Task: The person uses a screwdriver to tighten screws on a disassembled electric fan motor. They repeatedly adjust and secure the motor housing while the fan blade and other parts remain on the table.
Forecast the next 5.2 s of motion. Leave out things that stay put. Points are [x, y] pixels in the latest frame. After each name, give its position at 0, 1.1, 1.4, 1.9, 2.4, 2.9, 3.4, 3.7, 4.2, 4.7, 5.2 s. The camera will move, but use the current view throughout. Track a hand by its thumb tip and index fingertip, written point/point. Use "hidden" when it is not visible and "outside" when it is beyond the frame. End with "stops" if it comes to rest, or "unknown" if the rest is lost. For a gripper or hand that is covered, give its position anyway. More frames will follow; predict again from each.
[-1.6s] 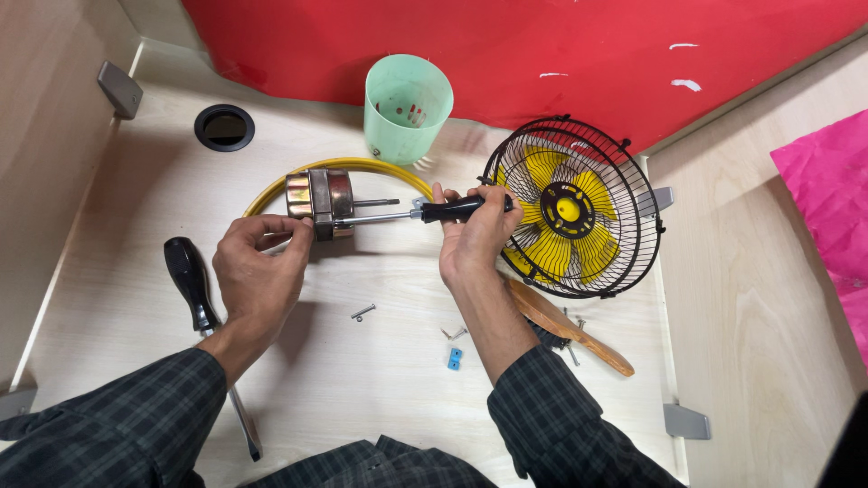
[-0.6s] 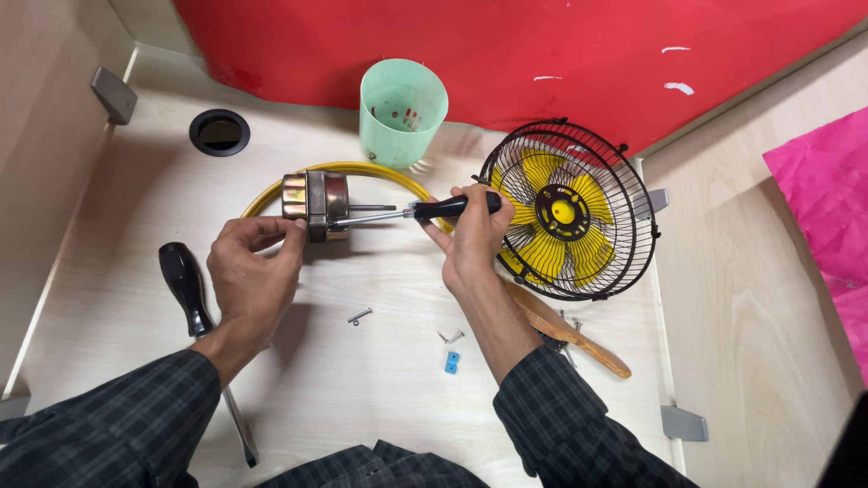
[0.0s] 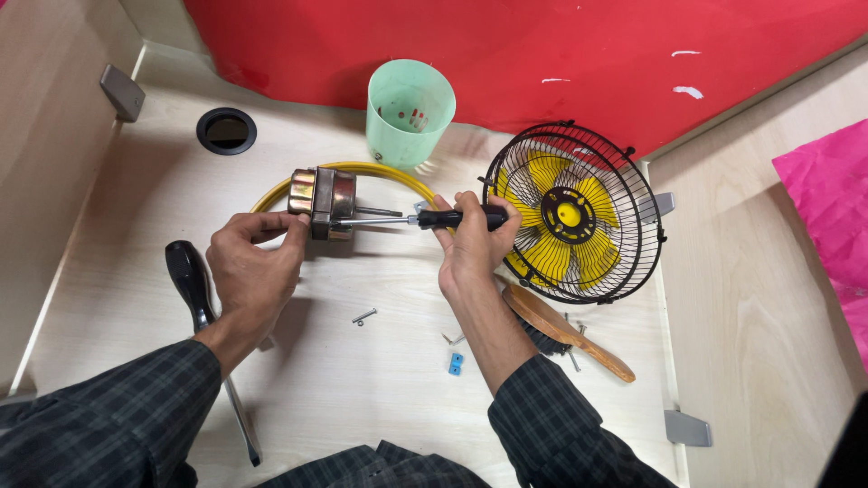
small black-handled Phillips screwdriver: [423, 220] [434, 221] [425, 245] [384, 263] stops
left hand: [303, 224]/[297, 229] [304, 225]/[285, 214] [300, 228]/[294, 227] [310, 234]/[297, 227] [310, 230]/[300, 230] [308, 223]/[299, 229] [308, 226]/[295, 226] [305, 224]/[297, 227] stops
right hand: [460, 197]/[490, 198] [496, 193]/[505, 191] [390, 178]/[414, 172] [332, 219]/[357, 213] [332, 225]/[359, 215] [331, 224]/[355, 212] stops

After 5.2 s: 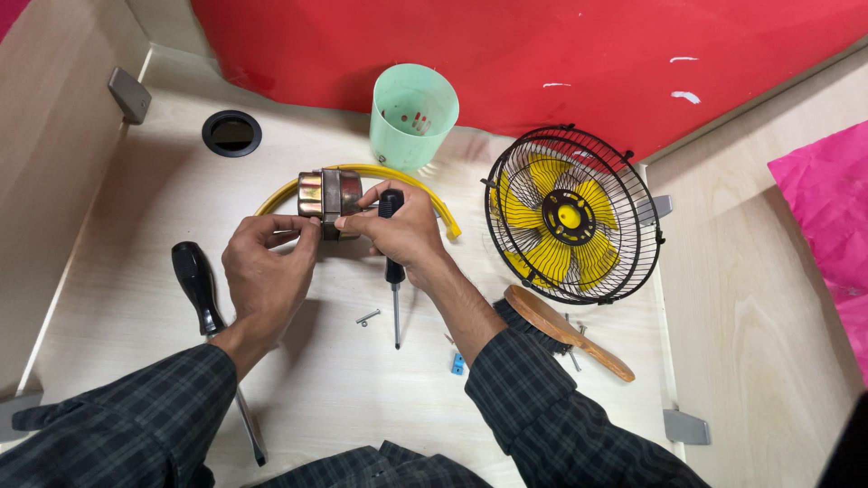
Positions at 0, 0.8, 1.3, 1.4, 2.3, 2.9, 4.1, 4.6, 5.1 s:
small black-handled Phillips screwdriver: [395, 268] [395, 267] [394, 269] [397, 269] [434, 213] [431, 214] [428, 218] [427, 219] [426, 225]
left hand: [316, 228]/[309, 229] [315, 230]/[305, 232] [311, 227]/[304, 228] [310, 226]/[301, 227] [320, 233]/[312, 229] [320, 233]/[312, 231] [319, 244]/[286, 213] stops
right hand: [340, 224]/[361, 209] [340, 224]/[360, 210] [337, 222]/[360, 209] [338, 220]/[365, 210] [489, 191]/[501, 192] [487, 192]/[497, 195] [482, 200]/[502, 200] [485, 202]/[498, 197] [483, 216]/[494, 212]

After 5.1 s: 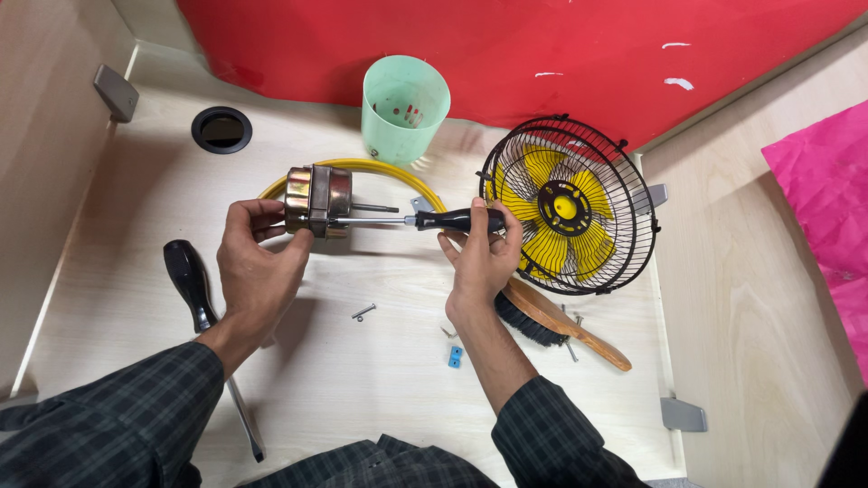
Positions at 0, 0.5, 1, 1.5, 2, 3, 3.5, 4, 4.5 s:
left hand: [307, 238]/[278, 208] [306, 234]/[278, 210] [301, 231]/[285, 217] stops

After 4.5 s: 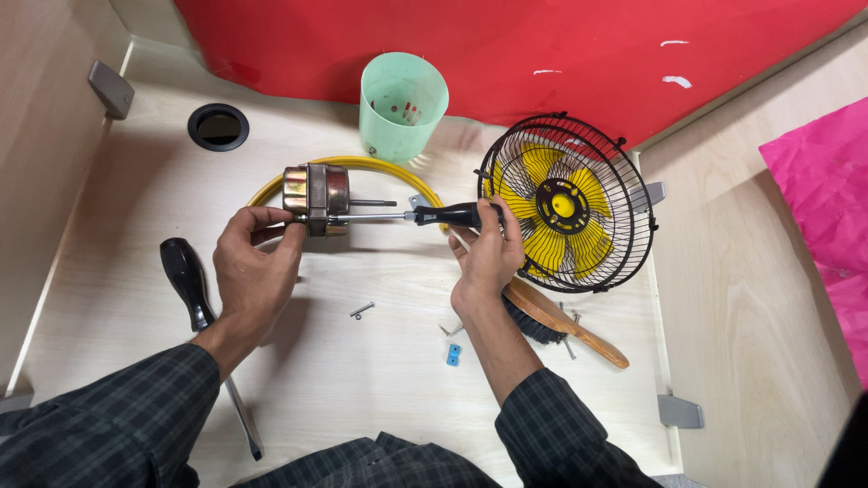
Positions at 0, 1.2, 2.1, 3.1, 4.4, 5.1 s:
small black-handled Phillips screwdriver: [419, 216] [423, 217] [386, 270] stops
right hand: [485, 207]/[490, 197] [490, 203]/[494, 197] [331, 221]/[355, 200] stops

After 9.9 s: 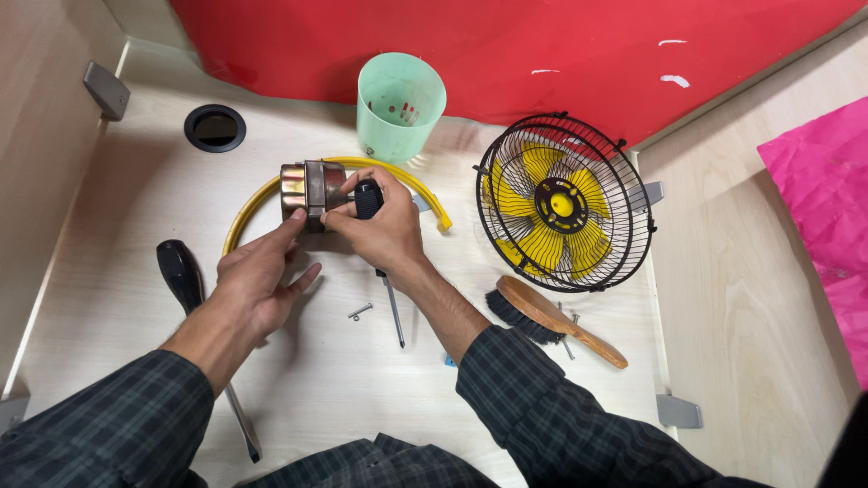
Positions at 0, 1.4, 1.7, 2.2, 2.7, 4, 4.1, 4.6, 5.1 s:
metal fan motor: [315, 194] [311, 194] [312, 194] [315, 195] [310, 192] [308, 206] [304, 208] [307, 211] [298, 206]
small black-handled Phillips screwdriver: [381, 264] [380, 261] [381, 260] [383, 267] [397, 282] [387, 278] [388, 274] [418, 277] [403, 261]
long silver bolt: [361, 310] [361, 310] [361, 310] [361, 310] [361, 310] [359, 304] [361, 296] [369, 228] [344, 218]
left hand: [305, 220]/[308, 237] [301, 219]/[304, 241] [301, 223]/[306, 233] [302, 211]/[259, 215] [344, 215]/[277, 181] [279, 193]/[286, 207] [275, 196]/[283, 208] [281, 199]/[266, 193] [314, 229]/[262, 174]
right hand: [327, 218]/[346, 194] [326, 217]/[345, 193] [327, 216]/[346, 194] [323, 220]/[346, 202] [338, 230]/[366, 211] [370, 305]/[375, 282] [372, 299]/[375, 276] [378, 232]/[402, 209] [357, 214]/[382, 192]

